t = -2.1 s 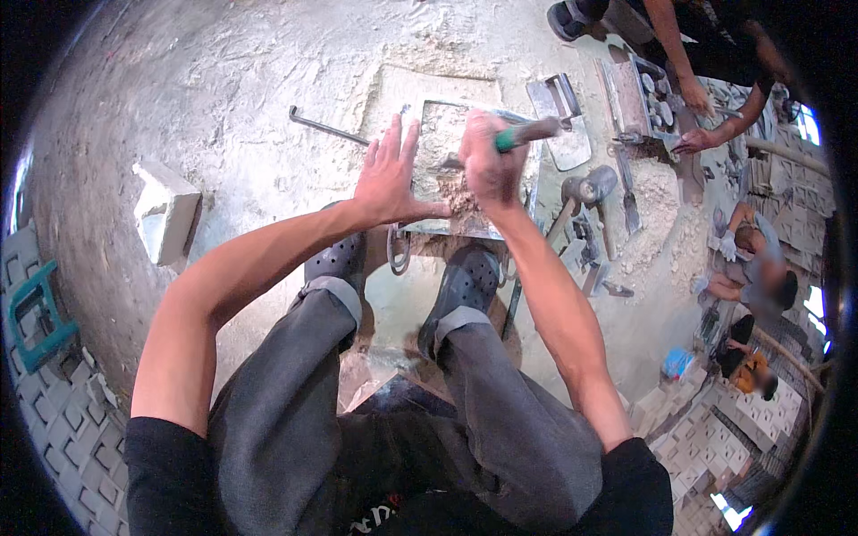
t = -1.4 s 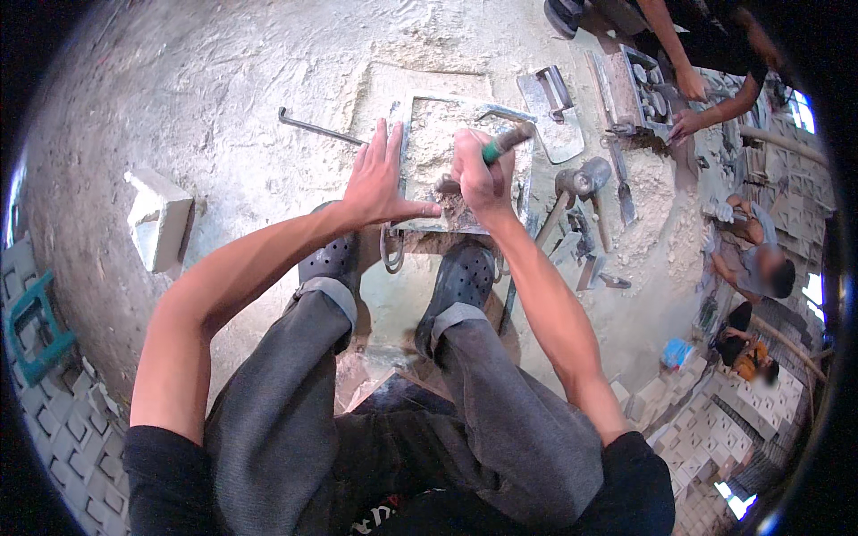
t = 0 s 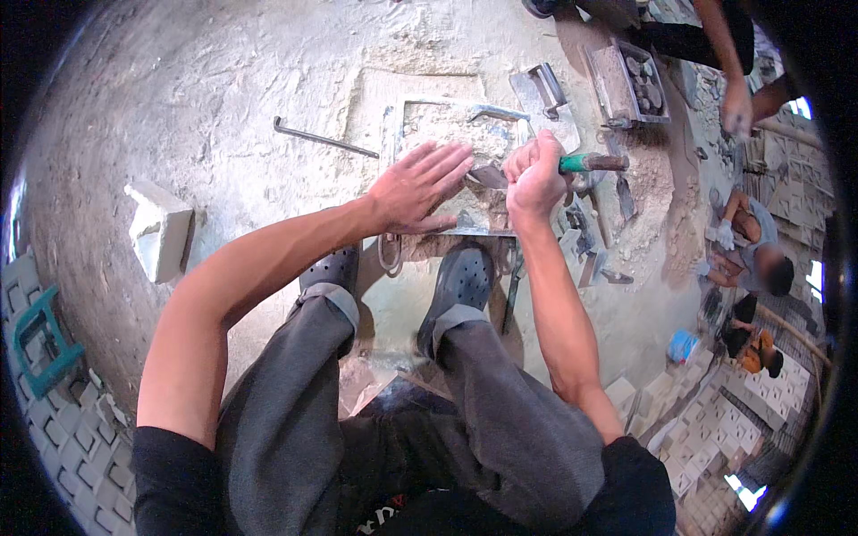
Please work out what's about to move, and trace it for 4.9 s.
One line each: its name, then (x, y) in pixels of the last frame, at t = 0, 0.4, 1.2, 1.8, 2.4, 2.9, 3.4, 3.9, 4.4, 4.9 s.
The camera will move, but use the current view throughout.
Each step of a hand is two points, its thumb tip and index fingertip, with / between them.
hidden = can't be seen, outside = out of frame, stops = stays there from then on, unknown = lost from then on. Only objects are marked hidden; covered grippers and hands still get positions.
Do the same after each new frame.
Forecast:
metal tamping chisel with green grip: (552, 166) (535, 122) (495, 82) (480, 80) (454, 88) (503, 70) (491, 98) (493, 75) (447, 75) (506, 60)
left hand: (459, 215)/(462, 151) (450, 175)/(402, 96) (442, 163)/(394, 74) (436, 168)/(427, 90) (437, 167)/(412, 79) (450, 162)/(407, 76) (443, 163)/(421, 82) (439, 162)/(422, 80) (439, 161)/(410, 71) (452, 159)/(408, 69)
right hand: (547, 127)/(539, 163) (534, 85)/(518, 115) (480, 37)/(476, 76) (452, 46)/(471, 82) (435, 60)/(443, 96) (479, 40)/(489, 78) (469, 71)/(475, 104) (460, 48)/(471, 89) (426, 52)/(432, 86) (479, 28)/(488, 63)

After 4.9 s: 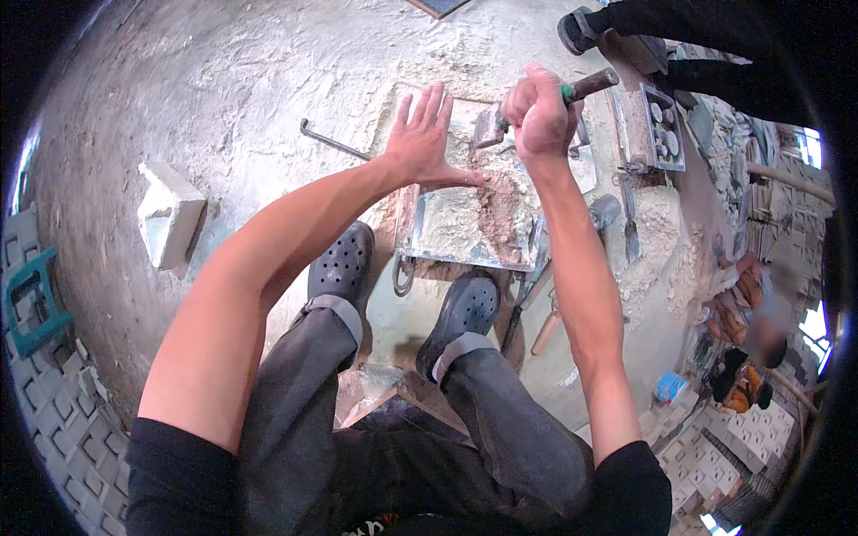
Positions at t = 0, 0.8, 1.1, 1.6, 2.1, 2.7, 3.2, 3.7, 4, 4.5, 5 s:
metal tamping chisel with green grip: (547, 102) (496, 114) (537, 149) (516, 130) (518, 98) (481, 118) (505, 113) (479, 111) (562, 88) (486, 107) (531, 106)
left hand: (475, 188)/(443, 91) (463, 197)/(433, 106) (470, 197)/(453, 100) (450, 195)/(464, 122) (453, 183)/(438, 95) (463, 199)/(430, 102) (462, 202)/(431, 104) (457, 197)/(436, 102) (462, 186)/(455, 100) (446, 194)/(422, 103) (465, 209)/(433, 115)
right hand: (526, 66)/(530, 103) (471, 93)/(472, 123) (521, 111)/(524, 150) (497, 99)/(492, 132) (488, 65)/(488, 106) (464, 85)/(467, 118) (480, 86)/(481, 116) (459, 87)/(465, 119) (540, 44)/(552, 93) (468, 82)/(470, 114) (509, 71)/(503, 109)

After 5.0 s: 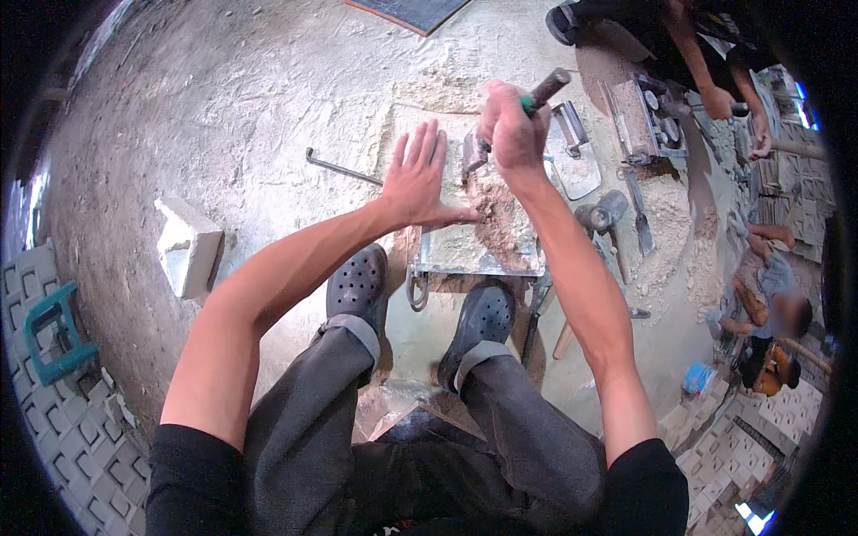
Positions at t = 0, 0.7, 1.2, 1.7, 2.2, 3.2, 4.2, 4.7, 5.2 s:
metal tamping chisel with green grip: (517, 114) (472, 119) (497, 137) (492, 118) (469, 138) (500, 126) (520, 109) (497, 119) (530, 135)
left hand: (472, 222)/(431, 134) (452, 211)/(439, 119) (460, 220)/(433, 131) (451, 219)/(428, 123) (461, 246)/(419, 159) (463, 206)/(423, 123) (453, 79)/(475, 113) (450, 77)/(478, 127) (461, 101)/(465, 124)
right hand: (491, 83)/(491, 121) (452, 97)/(458, 129) (474, 107)/(481, 139) (467, 95)/(468, 130) (445, 110)/(452, 143) (474, 101)/(479, 136) (507, 61)/(513, 102) (482, 88)/(484, 122) (534, 92)/(537, 129)

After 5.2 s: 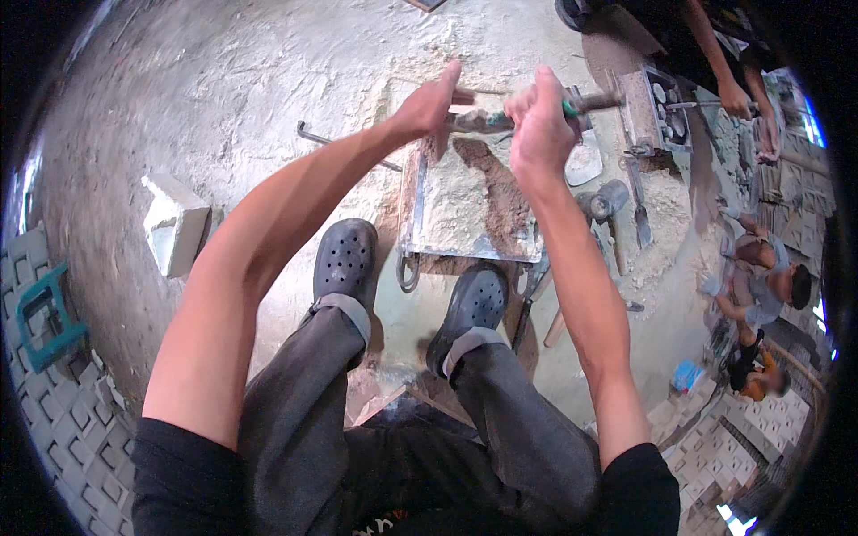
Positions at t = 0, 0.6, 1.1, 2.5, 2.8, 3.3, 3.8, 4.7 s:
metal tamping chisel with green grip: (536, 114) (540, 175) (522, 129) (567, 97) (513, 92) (517, 85) (518, 126) (552, 67)
left hand: (463, 76)/(466, 101) (461, 192)/(462, 104) (460, 193)/(472, 109) (467, 189)/(469, 107) (468, 171)/(450, 90) (463, 179)/(442, 92) (444, 187)/(433, 101) (465, 174)/(454, 112)
right hand: (544, 70)/(544, 108) (525, 138)/(524, 181) (510, 92)/(508, 134) (572, 52)/(568, 85) (516, 51)/(508, 82) (508, 47)/(498, 83) (504, 79)/(504, 118) (549, 24)/(529, 60)

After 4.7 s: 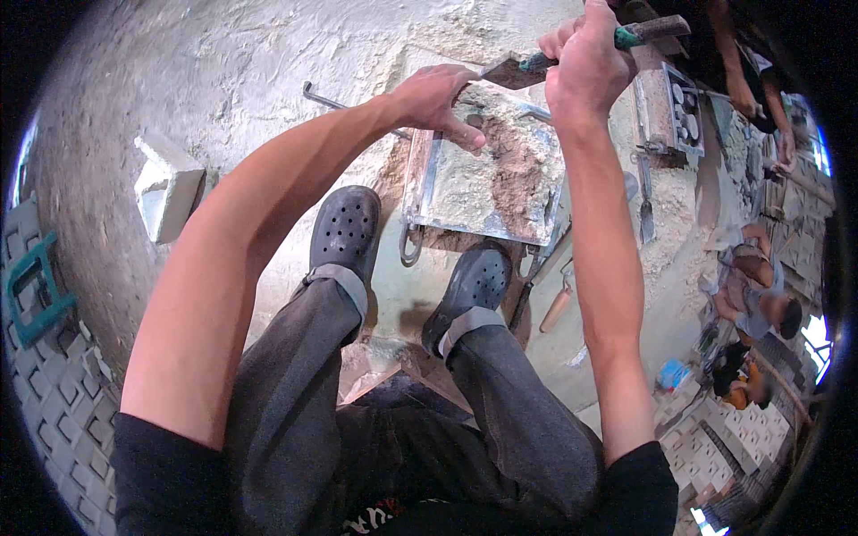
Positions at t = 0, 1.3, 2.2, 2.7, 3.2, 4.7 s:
metal tamping chisel with green grip: (585, 50) (533, 78) (611, 224) (583, 192) (585, 218) (570, 228)
left hand: (478, 148)/(470, 84) (473, 155)/(462, 65) (518, 222)/(553, 152) (476, 222)/(505, 141) (463, 254)/(493, 191) (475, 241)/(477, 141)
right hand: (586, 7)/(562, 39) (527, 40)/(517, 76) (632, 188)/(613, 223) (585, 153)/(575, 189) (600, 193)/(584, 225) (588, 189)/(569, 224)

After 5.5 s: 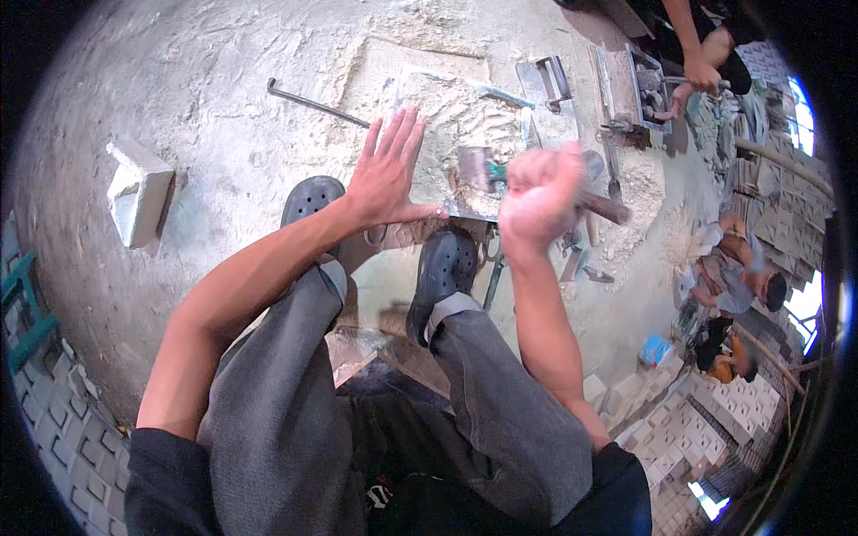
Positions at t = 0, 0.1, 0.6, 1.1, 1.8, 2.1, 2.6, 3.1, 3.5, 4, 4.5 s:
metal tamping chisel with green grip: (543, 185) (507, 174) (489, 167) (533, 182) (526, 155) (513, 138) (480, 120) (506, 105) (494, 96) (525, 61) (538, 63)
right hand: (558, 136)/(539, 182) (524, 133)/(508, 170) (478, 135)/(469, 162) (509, 149)/(509, 189) (511, 125)/(513, 165) (499, 106)/(496, 146) (456, 98)/(464, 131) (484, 80)/(479, 115) (476, 68)/(475, 106) (502, 35)/(498, 70) (507, 36)/(501, 68)

